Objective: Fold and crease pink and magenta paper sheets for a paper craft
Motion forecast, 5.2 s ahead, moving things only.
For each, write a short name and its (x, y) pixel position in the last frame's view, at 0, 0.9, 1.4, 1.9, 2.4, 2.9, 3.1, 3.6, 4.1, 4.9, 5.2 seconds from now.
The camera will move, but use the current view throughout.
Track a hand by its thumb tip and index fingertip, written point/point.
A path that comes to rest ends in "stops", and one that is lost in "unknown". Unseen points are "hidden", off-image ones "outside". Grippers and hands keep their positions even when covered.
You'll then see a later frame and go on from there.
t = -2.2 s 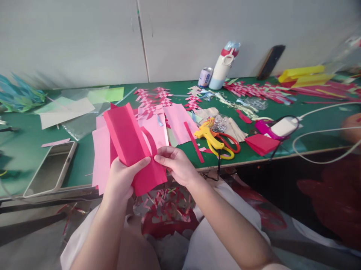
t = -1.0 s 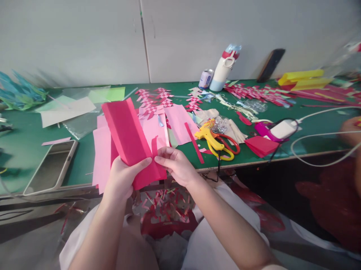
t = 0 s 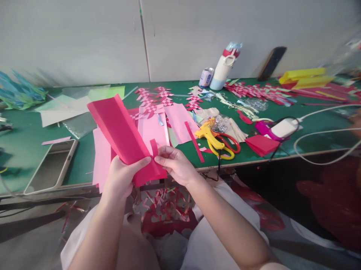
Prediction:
magenta paper sheet: (125, 140) (125, 134) (121, 129) (119, 129) (113, 127) (112, 126) (112, 125) (110, 126) (110, 127) (131, 134) (133, 135)
narrow magenta paper strip: (154, 148) (157, 145) (154, 143) (152, 144) (153, 143) (153, 143) (153, 143) (153, 142) (155, 133) (172, 54) (187, 105)
left hand: (153, 156)/(144, 145) (153, 156)/(146, 146) (153, 158)/(146, 149) (152, 157)/(144, 146) (153, 158)/(146, 149) (154, 161)/(148, 154) (154, 160)/(147, 154) (153, 159)/(146, 153) (151, 155)/(143, 151) (148, 147)/(146, 146) (151, 149)/(148, 146)
right hand: (154, 159)/(158, 156) (154, 157)/(158, 155) (153, 158)/(157, 156) (154, 159)/(156, 157) (155, 159)/(158, 157) (154, 159)/(157, 158) (154, 159)/(157, 158) (156, 159)/(158, 158) (157, 157)/(161, 157) (178, 78)/(179, 80) (190, 126)/(190, 127)

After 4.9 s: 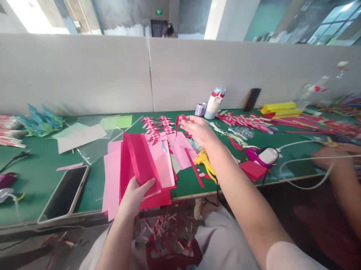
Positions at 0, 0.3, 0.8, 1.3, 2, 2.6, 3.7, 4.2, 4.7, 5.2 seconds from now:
magenta paper sheet: (142, 164) (144, 165) (152, 167) (162, 172) (166, 189) (163, 190) (157, 185) (158, 188) (158, 186) (158, 167)
narrow magenta paper strip: (179, 119) (188, 144) (191, 162) (191, 167) stops
left hand: (157, 176)/(153, 174) (159, 178)/(155, 174) (164, 181)/(160, 176) (170, 190)/(167, 184) (150, 173)/(147, 173) (146, 175)/(146, 176) (145, 184)/(142, 171) (144, 185)/(143, 183) (127, 177)/(121, 175) (128, 177)/(125, 166)
right hand: (180, 123)/(181, 122) (190, 155)/(191, 156) (194, 180)/(197, 191) (173, 157)/(174, 164) (160, 175)/(161, 179) (157, 171)/(152, 170) (148, 187)/(147, 186) (148, 190)/(147, 191) (169, 181)/(166, 167) (180, 163)/(176, 162)

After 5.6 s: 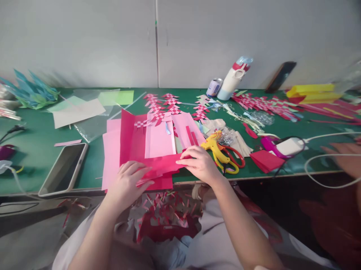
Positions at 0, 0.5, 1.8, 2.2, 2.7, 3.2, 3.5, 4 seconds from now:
magenta paper sheet: (159, 166) (159, 166) (155, 166) (153, 166) (154, 166) (155, 166) (154, 166) (150, 166)
left hand: (149, 178)/(149, 169) (152, 179)/(154, 175) (158, 196)/(160, 176) (160, 194)/(157, 172) (157, 193)/(151, 175) (156, 194)/(146, 177) (157, 193)/(149, 176) (156, 195)/(148, 173)
right hand: (183, 161)/(176, 163) (183, 166)/(177, 167) (162, 169)/(160, 173) (156, 171)/(162, 173) (155, 170)/(163, 171) (155, 170)/(163, 170) (156, 171)/(164, 171) (149, 172)/(157, 172)

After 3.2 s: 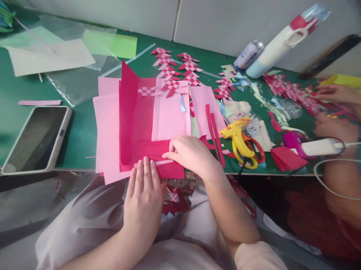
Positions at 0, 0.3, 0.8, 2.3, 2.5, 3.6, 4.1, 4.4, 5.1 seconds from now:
magenta paper sheet: (164, 149) (163, 149) (158, 150) (175, 151) (175, 151) (167, 151) stops
left hand: (164, 182)/(154, 162) (165, 182)/(158, 162) (163, 183)/(158, 160) (168, 180)/(164, 160) (168, 179)/(166, 160) (178, 181)/(174, 161) (178, 180)/(185, 161) (181, 179)/(199, 162) (172, 179)/(164, 159)
right hand: (164, 155)/(174, 156) (164, 155)/(174, 156) (157, 156)/(165, 157) (181, 157)/(191, 162) (180, 157)/(192, 163) (183, 157)/(192, 164) (193, 159)/(201, 163) (199, 161)/(206, 159) (200, 161)/(209, 162)

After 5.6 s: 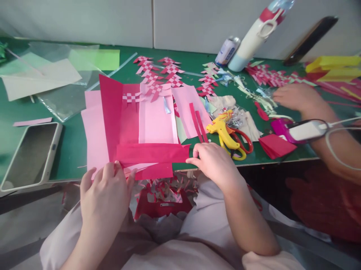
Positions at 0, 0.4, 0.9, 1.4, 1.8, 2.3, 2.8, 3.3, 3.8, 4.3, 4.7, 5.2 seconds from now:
magenta paper sheet: (152, 154) (153, 153) (152, 157) (158, 197) (171, 205) (177, 199) (183, 196) (178, 193) (176, 196) (178, 196) (179, 196) (174, 186)
left hand: (133, 172)/(120, 165) (130, 167)/(124, 153) (124, 171)/(124, 170) (145, 154)/(133, 150) (172, 169)/(163, 166) (171, 164)/(168, 168) (173, 159)/(172, 164) (173, 158)/(169, 158) (174, 156)/(169, 154) (174, 154)/(168, 153) (173, 152)/(167, 152) (174, 151)/(166, 149)
right hand: (188, 158)/(196, 159) (188, 159)/(196, 159) (185, 166)/(188, 160) (168, 216)/(182, 195) (163, 159)/(159, 152) (174, 168)/(173, 158) (179, 165)/(178, 157) (178, 160)/(177, 151) (176, 159)/(177, 152) (175, 159)/(178, 151) (175, 161)/(176, 151) (177, 155)/(177, 146)

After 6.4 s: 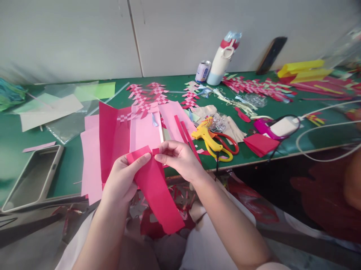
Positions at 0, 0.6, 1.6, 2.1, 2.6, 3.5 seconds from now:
magenta paper sheet: (156, 189) (153, 184) (149, 178) (150, 180) (149, 178) (148, 176)

